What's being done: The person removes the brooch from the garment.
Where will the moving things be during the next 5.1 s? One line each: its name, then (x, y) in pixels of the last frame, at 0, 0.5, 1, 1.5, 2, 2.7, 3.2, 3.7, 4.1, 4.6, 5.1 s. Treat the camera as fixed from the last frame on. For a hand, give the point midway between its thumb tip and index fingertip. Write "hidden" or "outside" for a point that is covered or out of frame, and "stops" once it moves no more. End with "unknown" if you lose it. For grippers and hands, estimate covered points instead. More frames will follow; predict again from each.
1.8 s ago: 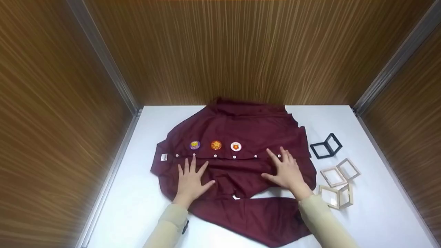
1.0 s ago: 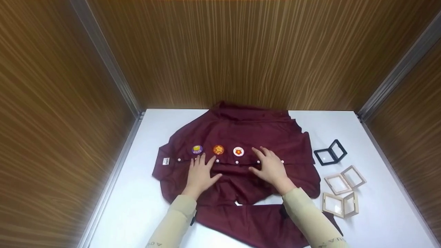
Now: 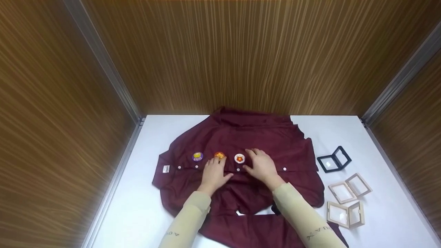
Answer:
left hand: (233, 163) (236, 161) (238, 161) (239, 159) (241, 157) (240, 157) (241, 156) (242, 156) (241, 154) (240, 152) (240, 150)

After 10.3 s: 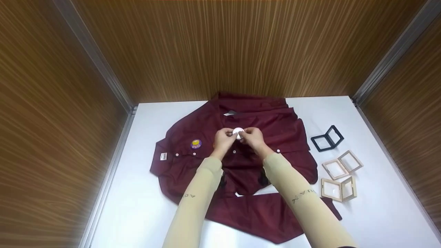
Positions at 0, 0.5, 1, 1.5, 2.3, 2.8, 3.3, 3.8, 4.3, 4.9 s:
white round brooch with red flower: (238, 133) (238, 134) (238, 136) (239, 140) (239, 139) (237, 138) (240, 138) (243, 138) (249, 136) (258, 135)
left hand: (239, 131) (239, 133) (239, 135) (240, 138) (240, 136) (236, 136) (240, 135) (243, 135) (248, 135) (258, 132)
right hand: (243, 132) (243, 133) (244, 134) (244, 138) (247, 134) (245, 135) (247, 136) (250, 135) (256, 134) (266, 132)

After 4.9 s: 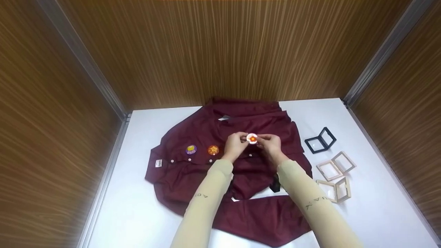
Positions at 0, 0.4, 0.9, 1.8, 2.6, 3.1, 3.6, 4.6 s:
white round brooch with red flower: (252, 138) (258, 136) (265, 136) (273, 135) (282, 134) (287, 133) (294, 135) (308, 139)
left hand: (252, 136) (258, 134) (266, 134) (274, 134) (278, 137) (282, 140) (288, 144) (297, 149)
right hand: (260, 135) (265, 133) (273, 133) (282, 132) (289, 131) (294, 130) (302, 133) (315, 138)

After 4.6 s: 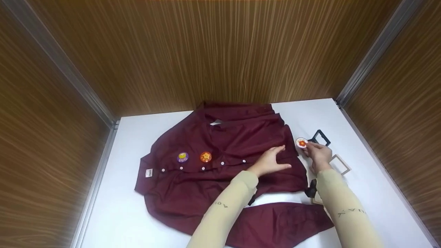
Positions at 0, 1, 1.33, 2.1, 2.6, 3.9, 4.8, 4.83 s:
white round brooch with red flower: (302, 143) (311, 148) stops
left hand: (291, 154) (297, 159) (296, 159) (293, 160) (292, 159) (269, 148) (247, 148) (246, 148)
right hand: (309, 141) (317, 149) (317, 150) (320, 152) (319, 150) (292, 139) (263, 137) (262, 137)

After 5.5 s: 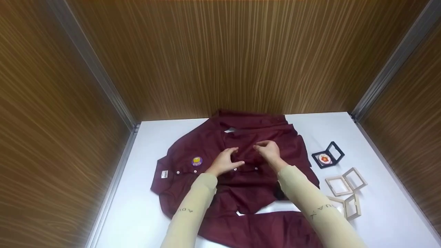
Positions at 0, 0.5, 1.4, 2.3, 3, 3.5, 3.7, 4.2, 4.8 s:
left hand: (244, 153) (235, 154) (219, 155) (219, 158) (220, 159) stops
right hand: (259, 144) (246, 146) (231, 150) (229, 161) stops

